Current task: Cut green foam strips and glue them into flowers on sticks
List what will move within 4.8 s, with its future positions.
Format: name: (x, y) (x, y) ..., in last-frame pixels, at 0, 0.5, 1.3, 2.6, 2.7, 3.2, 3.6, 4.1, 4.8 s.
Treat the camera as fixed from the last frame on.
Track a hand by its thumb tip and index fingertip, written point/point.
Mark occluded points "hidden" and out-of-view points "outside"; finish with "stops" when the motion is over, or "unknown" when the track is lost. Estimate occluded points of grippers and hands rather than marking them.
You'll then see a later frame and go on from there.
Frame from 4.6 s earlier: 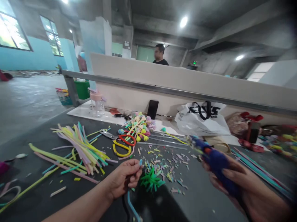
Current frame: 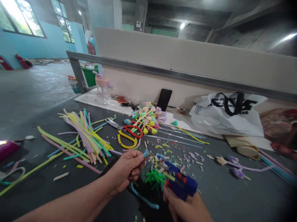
light blue pipe cleaner stem: (132, 186) (132, 187) (131, 194) (130, 201) (131, 201) (131, 201) (130, 202) (130, 203) (130, 199)
blue hot glue gun: (181, 182) (201, 184) (229, 187) (232, 199) stops
left hand: (145, 155)/(142, 164) (145, 155)/(140, 161) (147, 163)/(142, 165) (150, 169)/(145, 173) (150, 169)/(145, 173) (153, 171)/(148, 177) (154, 175)/(149, 178) (155, 178)/(150, 178) (154, 174)/(148, 177)

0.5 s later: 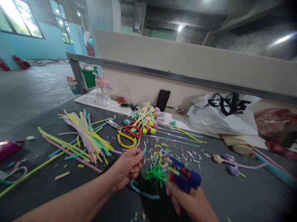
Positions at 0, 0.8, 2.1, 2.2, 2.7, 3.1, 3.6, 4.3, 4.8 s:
light blue pipe cleaner stem: (132, 184) (131, 191) (130, 197) (131, 198) (131, 198) (130, 198) (130, 199) (130, 196) (130, 196)
blue hot glue gun: (198, 180) (224, 183) (227, 194) stops
left hand: (144, 154)/(140, 159) (146, 161)/(141, 163) (149, 166)/(145, 170) (149, 166)/(145, 170) (152, 169)/(147, 174) (153, 172)/(148, 175) (154, 175)/(149, 176) (153, 172)/(148, 174) (153, 174)/(149, 176)

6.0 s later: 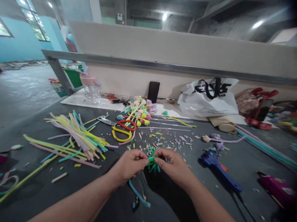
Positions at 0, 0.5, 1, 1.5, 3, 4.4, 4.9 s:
light blue pipe cleaner stem: (130, 183) (132, 184) (132, 184) (133, 186) (138, 186) (133, 189) (132, 192)
short green strip: (151, 160) (152, 157) (151, 158) (151, 159) (155, 165) (149, 154) (149, 156)
left hand: (149, 160)/(146, 162) (149, 160)/(147, 162) (148, 160)/(147, 162) (148, 161)/(148, 163) (153, 168)/(152, 175) (147, 160)/(143, 164) (148, 164)/(143, 166)
right hand: (155, 158)/(154, 160) (156, 154)/(154, 157) (155, 155)/(156, 161) (155, 156)/(155, 161) (159, 159)/(157, 162) (159, 156)/(158, 160) (179, 155)/(174, 154)

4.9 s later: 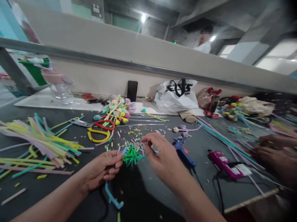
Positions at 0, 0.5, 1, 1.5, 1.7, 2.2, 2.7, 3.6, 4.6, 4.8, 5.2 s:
light blue pipe cleaner stem: (107, 187) (107, 186) (106, 185) (109, 180) (109, 180) (109, 181) (108, 181) (108, 182) (107, 182) (107, 181) (107, 179)
blue hot glue gun: (182, 152) (179, 148) (178, 147) (153, 160) (151, 164) (150, 165) (148, 166) (155, 163) (174, 154) stops
short green strip: (125, 150) (125, 150) (125, 149) (122, 145) stops
left hand: (123, 157)/(119, 160) (123, 156)/(119, 159) (123, 155)/(118, 159) (121, 150)/(117, 155) stops
right hand: (148, 144)/(144, 144) (180, 154)/(183, 146) (180, 145)/(169, 144) (142, 167)/(141, 169) (138, 171)/(140, 173) (136, 171)/(139, 173) (134, 171)/(140, 179) (142, 166)/(145, 170) (137, 153)/(133, 152) (132, 154)/(129, 155) (132, 153)/(126, 155)

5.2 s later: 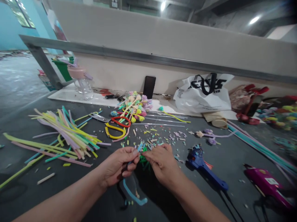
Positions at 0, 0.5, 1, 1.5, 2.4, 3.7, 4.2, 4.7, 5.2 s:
left hand: (139, 153)/(136, 159) (141, 156)/(137, 161) (144, 159)/(139, 164) (145, 161)/(140, 164) (144, 160)/(141, 163) (144, 160)/(140, 163) (145, 161)/(141, 164) (144, 162)/(141, 165) (145, 160)/(141, 162)
right hand: (150, 156)/(143, 158) (152, 154)/(153, 159) (153, 155)/(152, 161) (152, 157)/(153, 161) (150, 157)/(151, 160) (151, 157)/(149, 159) (151, 158)/(150, 162) stops

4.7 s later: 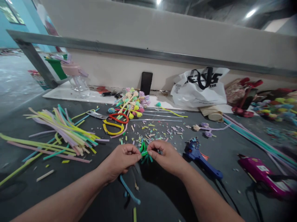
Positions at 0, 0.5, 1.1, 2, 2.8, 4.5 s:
left hand: (143, 155)/(140, 158) (143, 153)/(140, 155) (142, 153)/(138, 157) (143, 160)/(144, 165) (145, 161)/(140, 165) (87, 190)/(98, 174)
right hand: (150, 152)/(149, 155) (150, 150)/(150, 154) (148, 151)/(149, 155) (153, 152)/(148, 151) (146, 150)/(149, 160) (156, 157)/(155, 161)

